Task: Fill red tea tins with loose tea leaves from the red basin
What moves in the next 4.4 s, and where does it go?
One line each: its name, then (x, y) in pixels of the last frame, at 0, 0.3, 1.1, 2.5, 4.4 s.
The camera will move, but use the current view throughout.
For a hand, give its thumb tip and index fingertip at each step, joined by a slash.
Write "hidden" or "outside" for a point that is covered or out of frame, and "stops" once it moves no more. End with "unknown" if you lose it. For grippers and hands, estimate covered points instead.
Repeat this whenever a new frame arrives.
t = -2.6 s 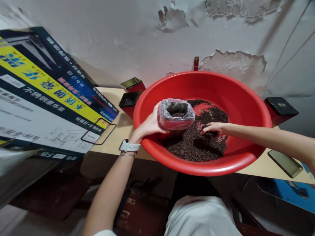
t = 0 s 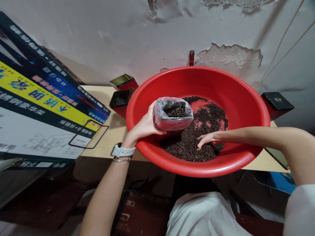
clear plastic liner bag: (173, 113) (173, 113) (173, 112) (166, 104) (173, 112)
left hand: (168, 133)/(159, 99) (168, 133)/(160, 98) (168, 131)/(157, 100) (169, 129)/(165, 108) (167, 132)/(159, 99)

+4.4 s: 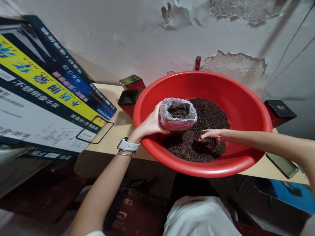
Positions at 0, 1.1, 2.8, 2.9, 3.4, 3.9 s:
red tea tin: (178, 122) (177, 123) (171, 117) (170, 118) (172, 119) (173, 119)
clear plastic liner bag: (178, 113) (178, 114) (169, 103) (169, 104) (170, 104) (172, 106)
left hand: (171, 132)/(166, 100) (171, 132)/(167, 100) (169, 124)/(157, 99) (169, 123)/(156, 98) (169, 124)/(157, 98) (170, 126)/(158, 98)
right hand: (201, 138)/(200, 137) (169, 100)/(174, 102) (181, 142)/(185, 143) (183, 140)/(189, 143) (198, 138)/(199, 139) (174, 91)/(180, 94)

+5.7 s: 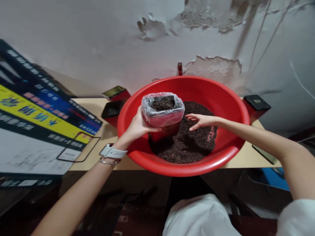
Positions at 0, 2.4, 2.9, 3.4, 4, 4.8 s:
red tea tin: (164, 123) (266, 154) (270, 157) stops
clear plastic liner bag: (163, 108) (264, 145) (272, 142) (277, 139) (278, 140) (284, 138)
left hand: (162, 129)/(151, 102) (254, 143)/(250, 142) (261, 140)/(257, 138) (259, 127)/(259, 124) (249, 127)/(251, 130) (273, 128)/(275, 131)
right hand: (190, 131)/(184, 119) (280, 141)/(284, 149) (285, 136)/(289, 137) (309, 134)/(300, 132) outside outside

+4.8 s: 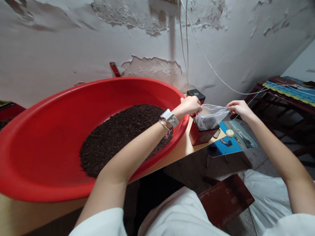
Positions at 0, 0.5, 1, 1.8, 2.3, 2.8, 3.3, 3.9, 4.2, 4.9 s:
clear plastic liner bag: (211, 116) (213, 117) (204, 123) (203, 125) (206, 127) (207, 127) (207, 124) (207, 124) hidden hidden
black tin lid with gold emblem: (217, 134) (217, 134) (217, 134) (217, 134) (217, 134) (217, 134) (216, 137) (238, 112) (208, 121) (206, 123)
right hand: (228, 108)/(227, 106) (214, 127)/(210, 114) (204, 117)/(204, 118) unknown

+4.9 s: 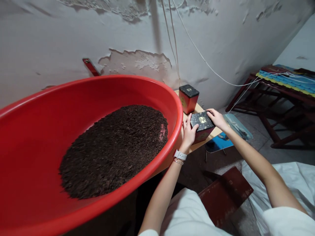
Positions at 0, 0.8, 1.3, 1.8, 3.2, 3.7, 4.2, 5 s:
red tea tin: (202, 131) (202, 132) (202, 131) (199, 124) hidden (190, 108) stops
black tin lid with gold emblem: (202, 121) (202, 122) (203, 122) (200, 116) hidden (188, 101) stops
left hand: (196, 125)/(190, 114) (199, 127)/(190, 114) (194, 133)/(188, 126) (190, 122)/(183, 119) outside unknown
right hand: (208, 113)/(206, 111) (208, 113)/(204, 111) (209, 137)/(204, 129) (201, 134)/(207, 120) unknown

